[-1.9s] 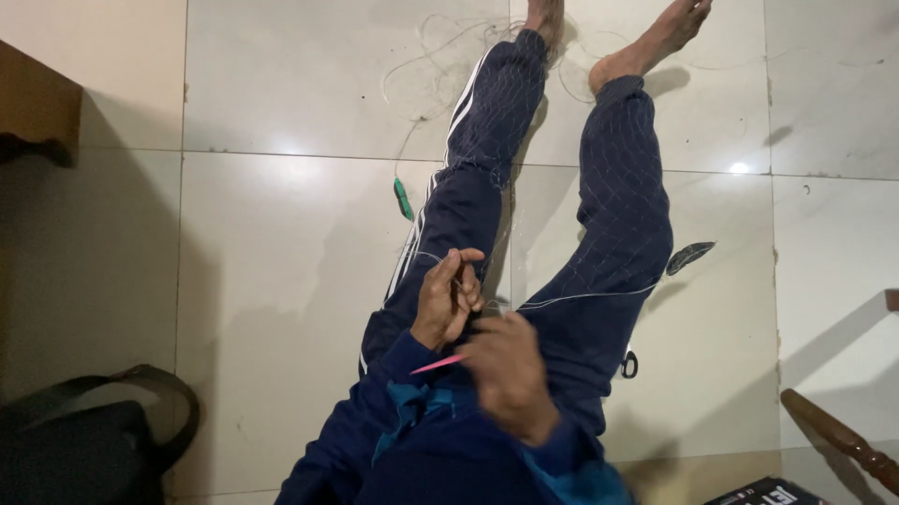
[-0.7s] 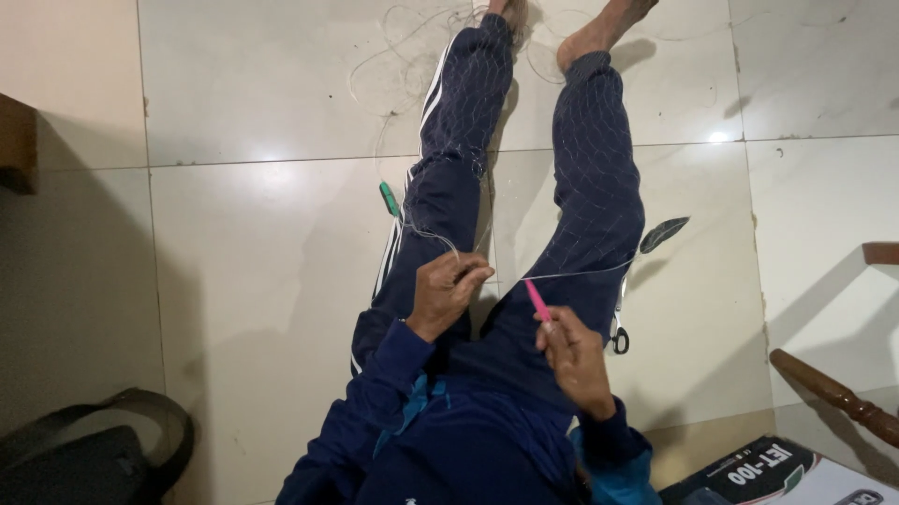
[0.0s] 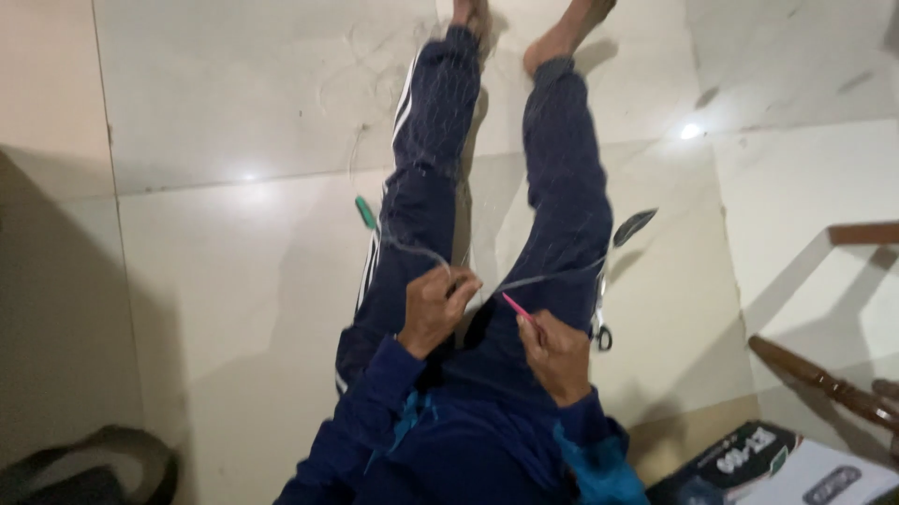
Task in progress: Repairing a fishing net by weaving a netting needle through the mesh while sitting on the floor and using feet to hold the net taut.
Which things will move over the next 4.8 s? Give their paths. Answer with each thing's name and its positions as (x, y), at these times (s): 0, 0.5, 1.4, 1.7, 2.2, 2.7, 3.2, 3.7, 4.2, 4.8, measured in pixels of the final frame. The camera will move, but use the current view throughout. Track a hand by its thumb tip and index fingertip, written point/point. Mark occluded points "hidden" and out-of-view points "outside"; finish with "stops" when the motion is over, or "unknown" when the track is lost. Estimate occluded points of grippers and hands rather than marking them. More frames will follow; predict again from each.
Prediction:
pink netting needle: (524, 314) (653, 296) (375, 431) (448, 314) (450, 233) (430, 234) (485, 230) (490, 253) (508, 238) (487, 243)
fishing net with white edge cord: (464, 231) (451, 220) (445, 229) (437, 225) (417, 222) (411, 216) (436, 207) (440, 222) stops
left hand: (478, 282)/(472, 279) (463, 284)/(465, 260) (409, 276)/(419, 275) (391, 279)/(401, 279) (377, 280)/(390, 285) (381, 275)/(398, 274) (404, 257)/(414, 244) (421, 258)/(437, 253) (371, 238)/(386, 240) (438, 261)/(456, 254)
right hand: (522, 319)/(529, 326) (600, 319)/(586, 319) (419, 414)/(379, 407) (475, 324)/(454, 318) (443, 253)/(438, 244) (420, 260)/(418, 259) (454, 238)/(449, 233) (453, 253)/(449, 250) (475, 243)/(471, 242) (454, 252)/(451, 250)

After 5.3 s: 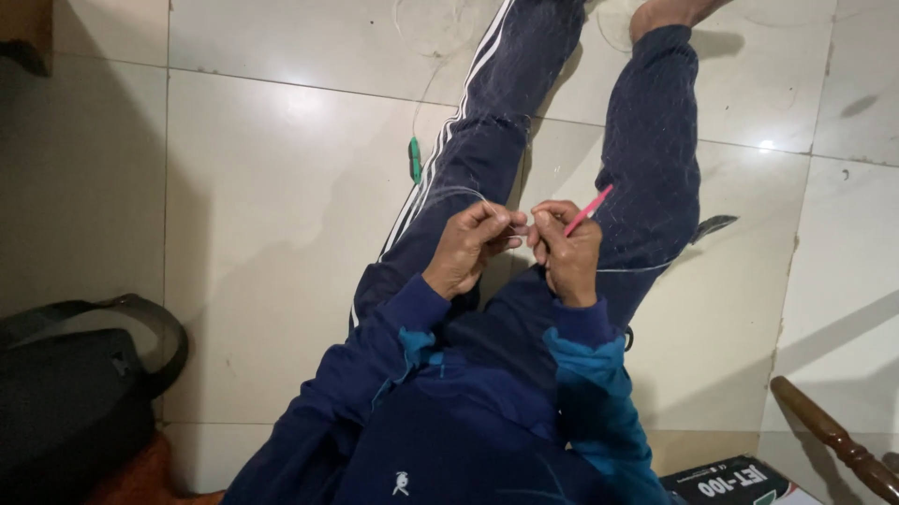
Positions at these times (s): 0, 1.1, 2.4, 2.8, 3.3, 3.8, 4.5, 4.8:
pink netting needle: (583, 215) (554, 189) (549, 211) (524, 234) (515, 180) (624, 83) (616, 51) (604, 47)
left hand: (505, 216)/(506, 220) (500, 205)/(493, 206) (491, 215)/(491, 218) (499, 224)/(499, 227) (510, 240)/(509, 242) (487, 228)/(485, 227) (479, 232)/(477, 230) (484, 217)/(494, 216)
right hand: (540, 215)/(536, 211) (521, 195)/(517, 193) (566, 226)/(560, 207) (534, 246)/(529, 224) (513, 196)/(509, 201) (633, 66)/(619, 68) outside outside/(611, 2)

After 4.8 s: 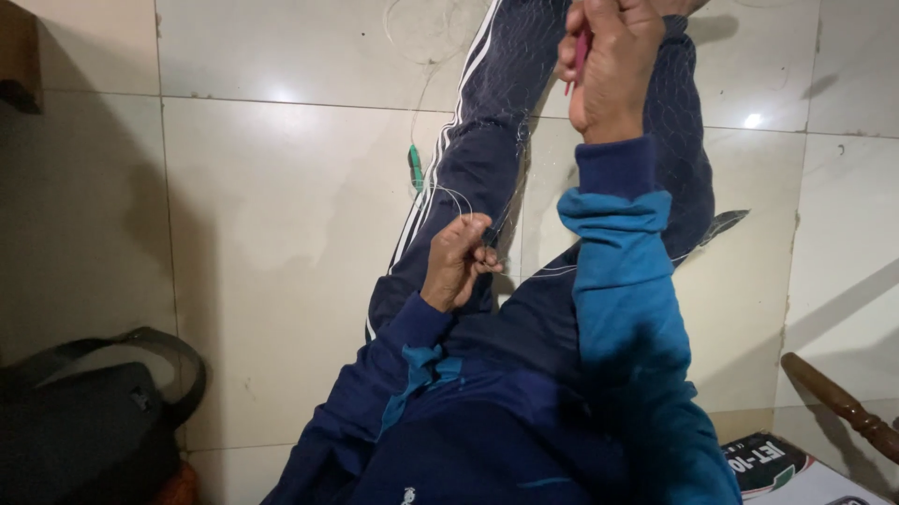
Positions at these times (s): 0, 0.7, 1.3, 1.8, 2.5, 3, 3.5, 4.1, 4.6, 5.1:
pink netting needle: (582, 49) outside (226, 204) (217, 242) (208, 281) (207, 302) (516, 116) (533, 227) (478, 216) (371, 458)
left hand: (478, 223)/(487, 221) (490, 234)/(494, 227) (487, 225)/(485, 225) (485, 225)/(483, 226) (483, 224)/(483, 224) (480, 222)/(481, 222) (481, 222)/(480, 225) (490, 231)/(486, 230) (502, 231)/(486, 242) (496, 232)/(494, 232)
right hand: outside/(585, 4) outside (266, 211)/(250, 203) (268, 233)/(248, 221) (258, 267)/(243, 256) (260, 282)/(239, 274) (528, 147)/(505, 121) (555, 228)/(541, 223) (494, 219)/(491, 213) (383, 448)/(359, 457)

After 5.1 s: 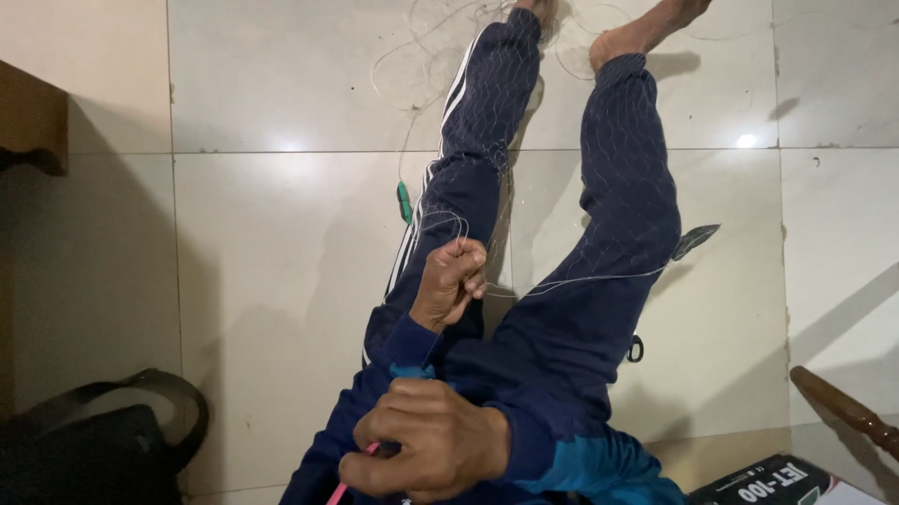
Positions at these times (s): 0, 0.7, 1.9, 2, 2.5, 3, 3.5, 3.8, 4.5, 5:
pink netting needle: (360, 466) (267, 405) (290, 245) (234, 334) (273, 347) (486, 237) (504, 260) (500, 258) (486, 262) (476, 261)
left hand: (480, 258)/(479, 258) (465, 270)/(463, 264) (440, 257)/(466, 268) (444, 248)/(470, 269) (462, 257)/(465, 264) (452, 250)/(456, 256) (442, 245)/(449, 256) (442, 246)/(449, 256) (451, 253)/(458, 257) (472, 254)/(479, 259)
right hand: (371, 456)/(348, 465) (314, 369)/(308, 366) (401, 244)/(384, 230) (303, 329)/(271, 314) (317, 331)/(301, 327) (507, 250)/(492, 246) (521, 264)/(512, 259) (515, 262)/(508, 255) (500, 261)/(495, 256) (485, 266)/(480, 260)

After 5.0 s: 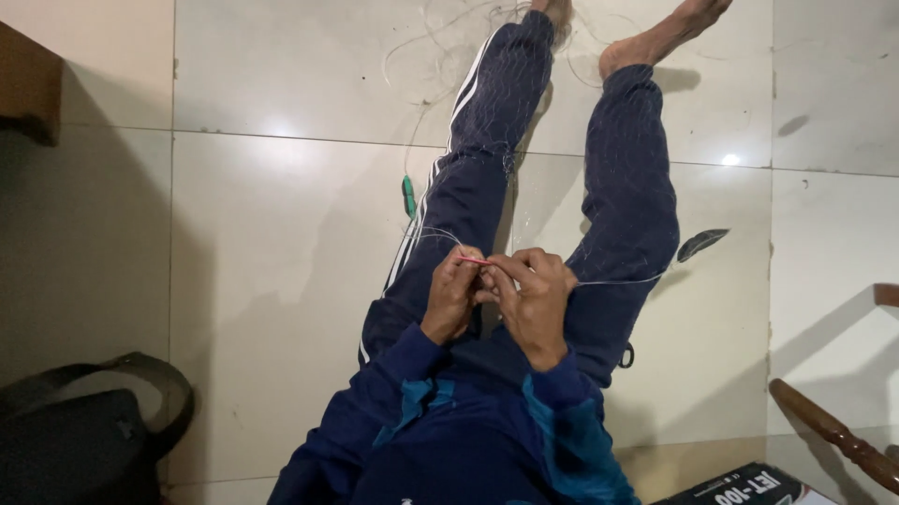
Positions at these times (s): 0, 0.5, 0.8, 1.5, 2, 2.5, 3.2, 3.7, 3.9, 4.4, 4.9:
pink netting needle: (483, 262) (460, 337) (476, 340) (624, 328) (632, 322) (648, 98) (626, 77) (555, 62) (293, 215) (490, 234) (504, 284)
left hand: (476, 255)/(481, 260) (477, 256)/(484, 264) (474, 257)/(481, 268) (467, 255)/(477, 263) (465, 253)/(470, 263) (458, 254)/(463, 264) (485, 271)/(485, 269) (478, 284)/(485, 275) (448, 269)/(469, 268) (464, 255)/(471, 263) (466, 255)/(473, 268)
right hand: (491, 268)/(487, 262) (466, 347)/(453, 340) (487, 342)/(470, 336) (624, 328)/(626, 328) (630, 318)/(632, 308) (658, 92)/(653, 87) (638, 55)/(631, 53) (539, 76)/(543, 56) (393, 281)/(365, 233) (501, 264)/(490, 250) (516, 290)/(510, 282)

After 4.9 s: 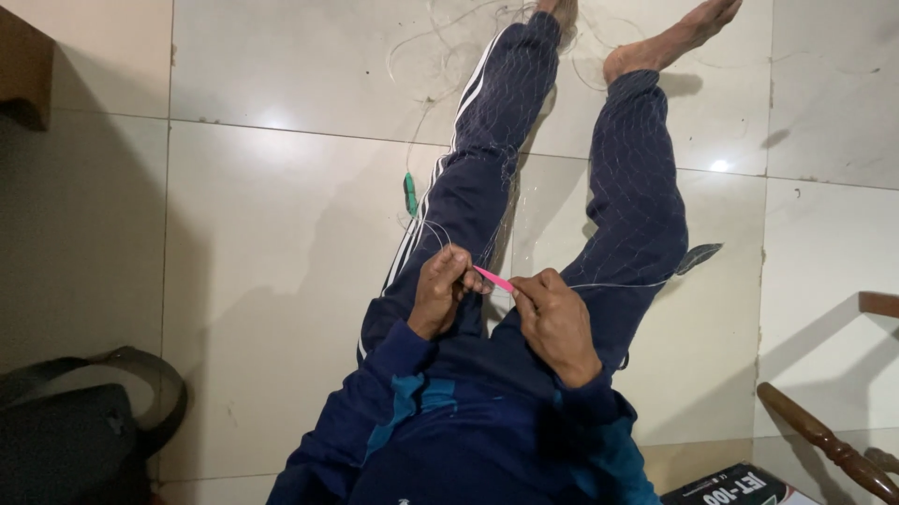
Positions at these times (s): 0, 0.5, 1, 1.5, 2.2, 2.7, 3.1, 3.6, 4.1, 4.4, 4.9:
pink netting needle: (503, 283) (498, 275) (482, 253) (550, 196) (620, 105) (619, 89) (612, 94) (548, 87) (589, 194) (576, 245) (506, 231)
fishing net with white edge cord: (501, 210) (504, 215) (505, 216) (502, 216) (499, 217) (498, 208) (501, 209) (506, 220) (496, 225) (505, 232) (507, 220)
left hand: (464, 254)/(471, 267) (462, 254)/(470, 263) (482, 261)/(487, 272) (472, 258)/(488, 259) (458, 258)/(472, 265) (455, 243)/(460, 239) (462, 238)/(463, 238) (484, 270)/(490, 258) (483, 276)/(486, 275) (485, 282)/(488, 285) (485, 283)/(488, 285)
right hand: (515, 290)/(508, 281) (508, 283)/(504, 277) (498, 265)/(492, 249) (549, 194)/(548, 195) (631, 100)/(628, 100) (626, 83)/(620, 77) (618, 86)/(612, 79) (550, 89)/(547, 78) (601, 204)/(592, 193) (591, 248)/(583, 243) (521, 233)/(512, 215)

